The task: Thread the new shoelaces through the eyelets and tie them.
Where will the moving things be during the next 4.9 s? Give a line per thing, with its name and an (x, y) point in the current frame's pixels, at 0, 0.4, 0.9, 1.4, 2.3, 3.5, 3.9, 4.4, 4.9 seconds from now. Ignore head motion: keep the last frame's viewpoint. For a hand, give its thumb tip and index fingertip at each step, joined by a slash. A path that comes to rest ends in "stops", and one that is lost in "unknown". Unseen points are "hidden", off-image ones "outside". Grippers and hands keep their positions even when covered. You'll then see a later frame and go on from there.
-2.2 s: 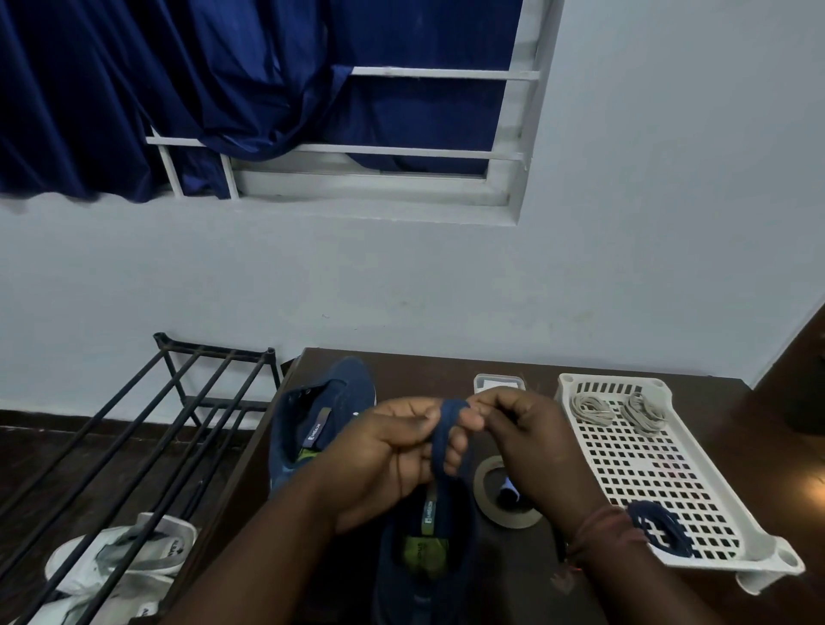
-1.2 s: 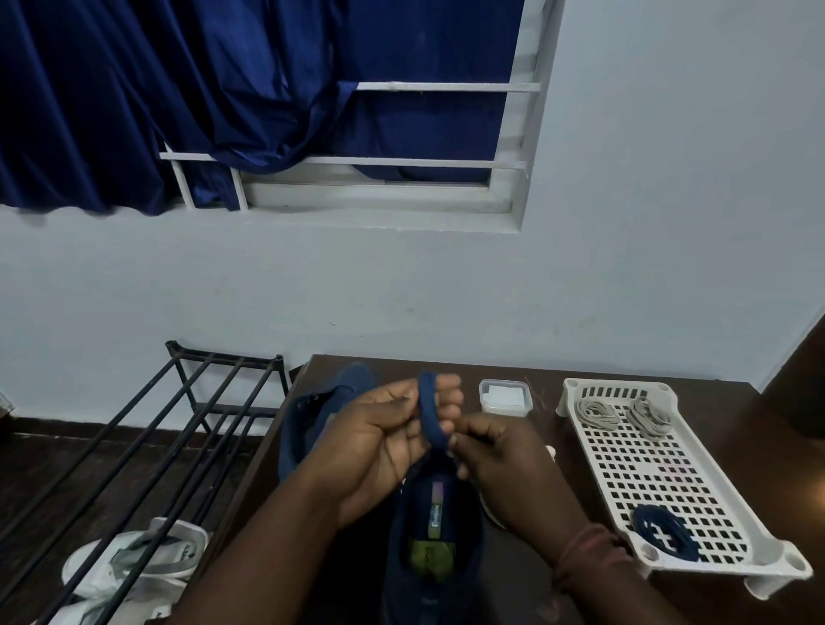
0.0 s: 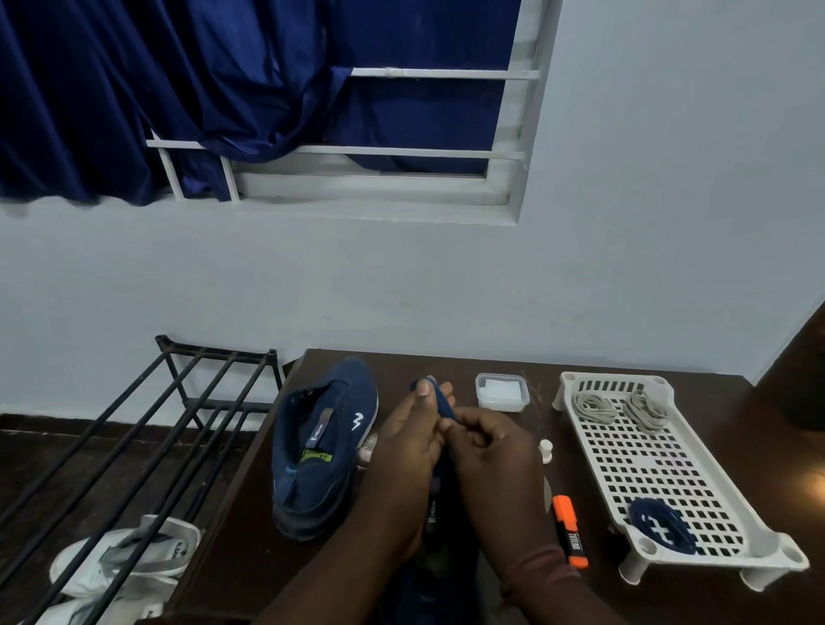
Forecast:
navy blue shoelace: (438, 399) (462, 400) (519, 398) (661, 451) hidden hidden hidden (714, 525) (714, 525)
off-white shoelace: (594, 407) (594, 407) (594, 407) (594, 407) (594, 407) (594, 407) (589, 409) (539, 379) (412, 440)
left hand: (425, 386)/(451, 381) (470, 417)/(502, 413) (508, 450)/(526, 420) (645, 435)/(638, 430) (677, 489)/(674, 487) (581, 431)/(589, 419) (573, 403)/(574, 401) (544, 377)/(547, 391) (397, 434)/(409, 447)
right hand: (449, 424)/(440, 419) (478, 427)/(465, 431) (540, 420)/(531, 430) (684, 465)/(684, 470) (727, 483)/(722, 487) (617, 436)/(612, 420) (603, 421)/(598, 411) (545, 410)/(536, 391) (454, 479)/(451, 450)

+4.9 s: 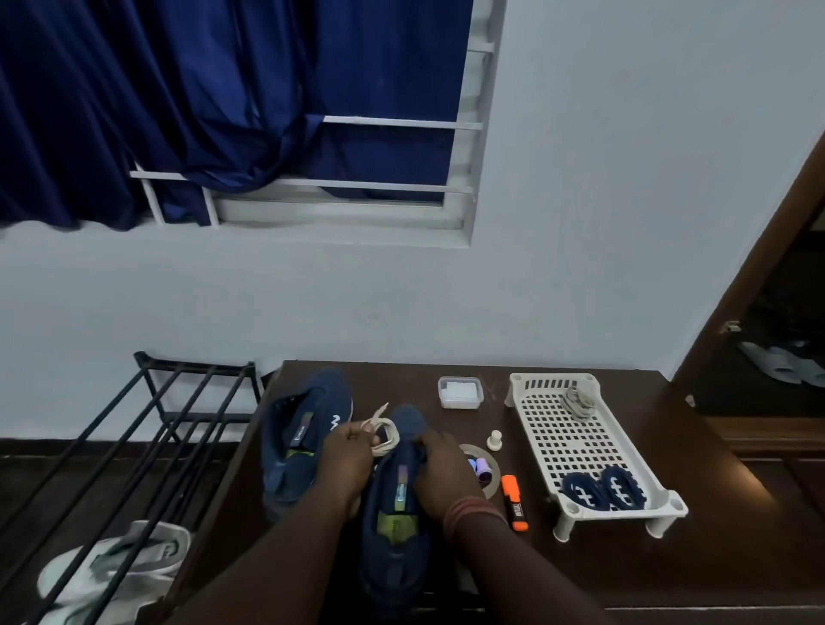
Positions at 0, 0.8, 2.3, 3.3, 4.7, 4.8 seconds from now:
off-white shoelace: (383, 434) (373, 441) (357, 435) (375, 428) (361, 439) (363, 438)
navy blue sneaker: (397, 509) (407, 520) stops
left hand: (370, 430)/(380, 440) (376, 427)/(379, 429) (334, 385)/(351, 385) (376, 443)/(376, 452) (391, 465)/(393, 480) (387, 465)/(394, 469)
right hand: (418, 464)/(415, 441) (395, 412)/(387, 404) (436, 383)/(430, 397) (415, 451)/(406, 459) (409, 459)/(403, 463) (409, 452)/(406, 458)

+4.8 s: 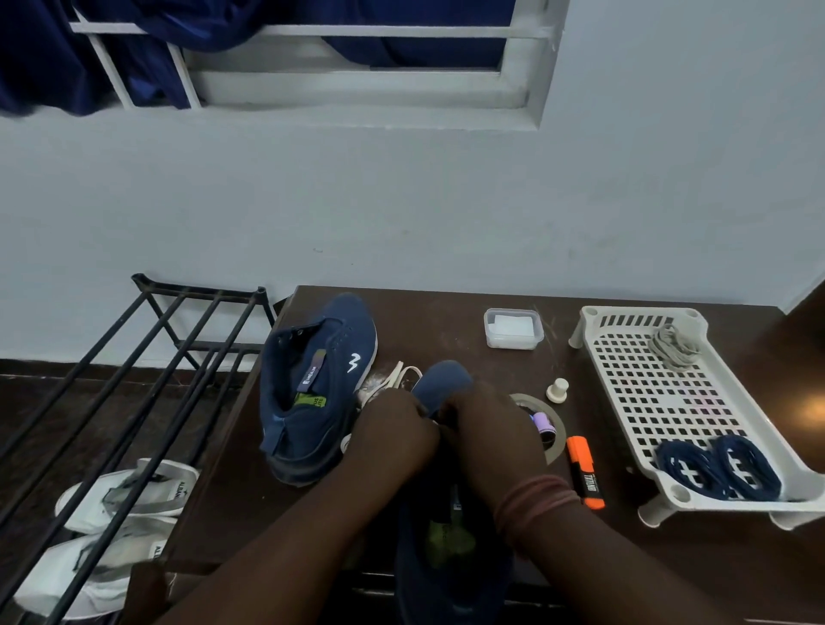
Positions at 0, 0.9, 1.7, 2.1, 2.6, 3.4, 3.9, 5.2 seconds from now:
off-white shoelace: (389, 384) (381, 388) (452, 418) (437, 414) (415, 348) (429, 376) (484, 363) (433, 376)
left hand: (421, 420)/(430, 424) (422, 418)/(430, 426) (445, 418)/(418, 436) (377, 264)/(374, 254) (401, 363)/(416, 346) (380, 356)/(379, 327) (330, 330)/(320, 350) (353, 321)/(353, 328)
right hand: (450, 405)/(445, 411) (447, 413)/(448, 409) (527, 295)/(528, 341) (553, 265)/(554, 310) (425, 343)/(431, 374) (457, 317)/(452, 357) (577, 283)/(558, 334) (461, 318)/(471, 360)

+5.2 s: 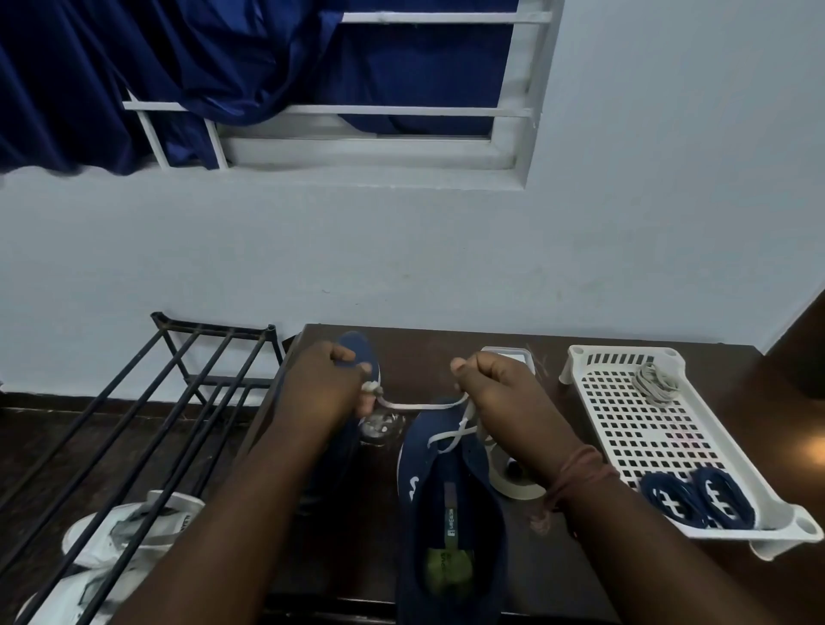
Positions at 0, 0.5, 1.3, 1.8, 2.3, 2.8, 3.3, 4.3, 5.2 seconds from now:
off-white shoelace: (432, 410) (411, 424) (453, 436) (394, 414) (375, 367) (365, 401) (383, 418) (385, 424) (454, 440)
left hand: (361, 360)/(361, 366) (407, 367)/(424, 369) (439, 352)/(444, 349) (224, 290)/(233, 283) (320, 283)/(329, 273) (453, 417)/(467, 418) (453, 443)/(458, 451) (460, 458)/(468, 467) (459, 444)/(450, 430)
right hand: (456, 358)/(465, 396) (482, 370)/(468, 343) (450, 354)/(451, 346) (434, 449)/(471, 453) (377, 418)/(368, 405) (450, 466)/(475, 458) (489, 455)/(492, 454) (482, 475)/(475, 455) (481, 406)/(474, 406)

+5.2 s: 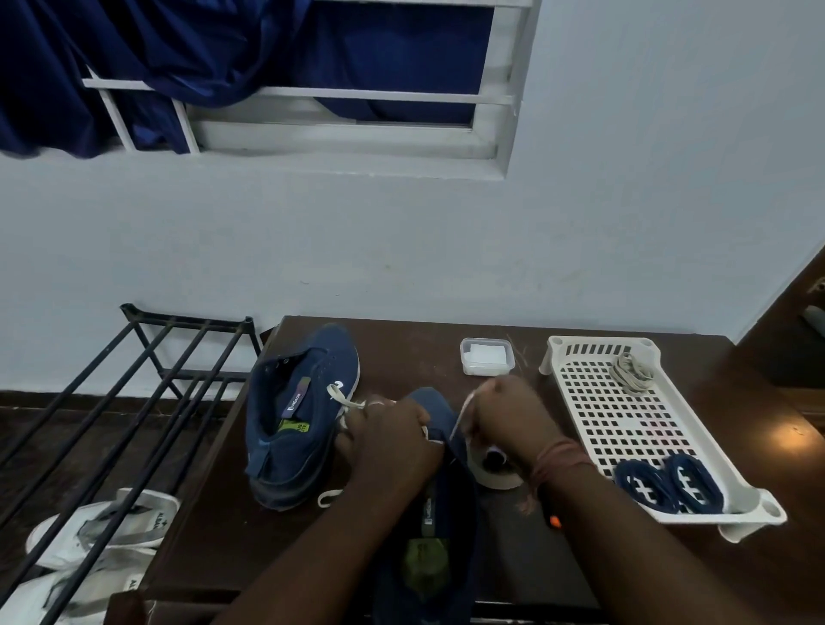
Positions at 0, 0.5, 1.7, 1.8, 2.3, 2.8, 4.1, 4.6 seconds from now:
off-white shoelace: (432, 432) (411, 437) (437, 441) (443, 442) (435, 446) (429, 459) (393, 457) (423, 444)
navy blue sneaker: (428, 518) (426, 516) (423, 527) (418, 539) outside stops
left hand: (437, 435)/(428, 421) (401, 444)/(396, 427) (438, 456)/(394, 458) (440, 457)/(402, 477) (398, 466)/(384, 442) (399, 327)/(388, 365) (369, 422)/(365, 420) (417, 389)/(412, 414)
right hand: (460, 397)/(453, 397) (460, 428)/(462, 439) (483, 379)/(493, 414) (472, 361)/(486, 412) (486, 333)/(483, 353) (537, 303)/(522, 313) (458, 390)/(461, 401) (433, 387)/(436, 402)

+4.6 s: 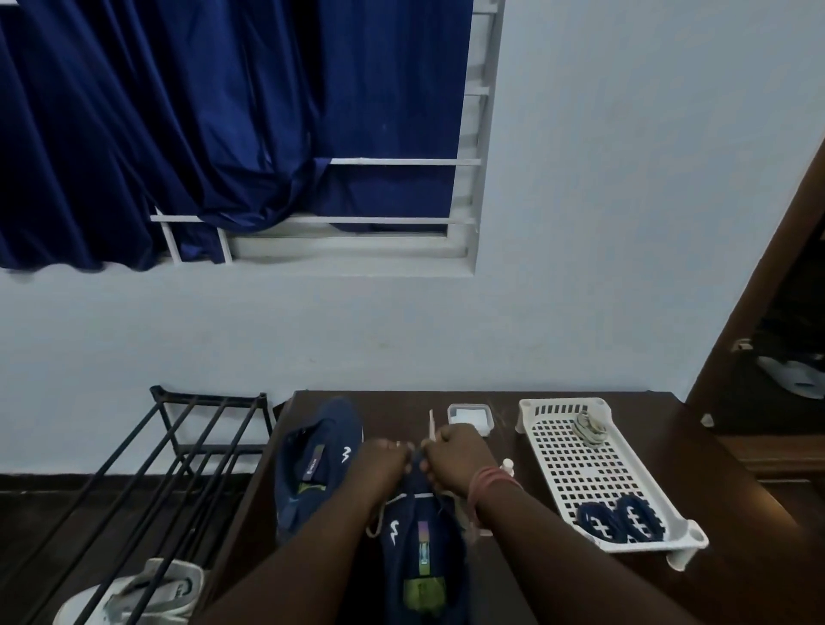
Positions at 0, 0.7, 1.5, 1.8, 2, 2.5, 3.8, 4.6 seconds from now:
off-white shoelace: (419, 494) (422, 454) (451, 361) (457, 360) (450, 353) (439, 317) (452, 431) (420, 476)
left hand: (412, 449)/(410, 470) (419, 147)/(413, 183) (396, 125)/(429, 158) (374, 132)/(409, 153) (379, 130)/(413, 128) (395, 58)/(422, 49) (384, 157)/(395, 162) (413, 492)/(401, 511)
right hand: (424, 447)/(428, 459) (450, 248)/(426, 271) (468, 131)/(453, 153) (500, 64)/(480, 78) (459, 87)/(453, 115) (446, 78)/(438, 105) (459, 167)/(451, 175) (435, 483)/(438, 495)

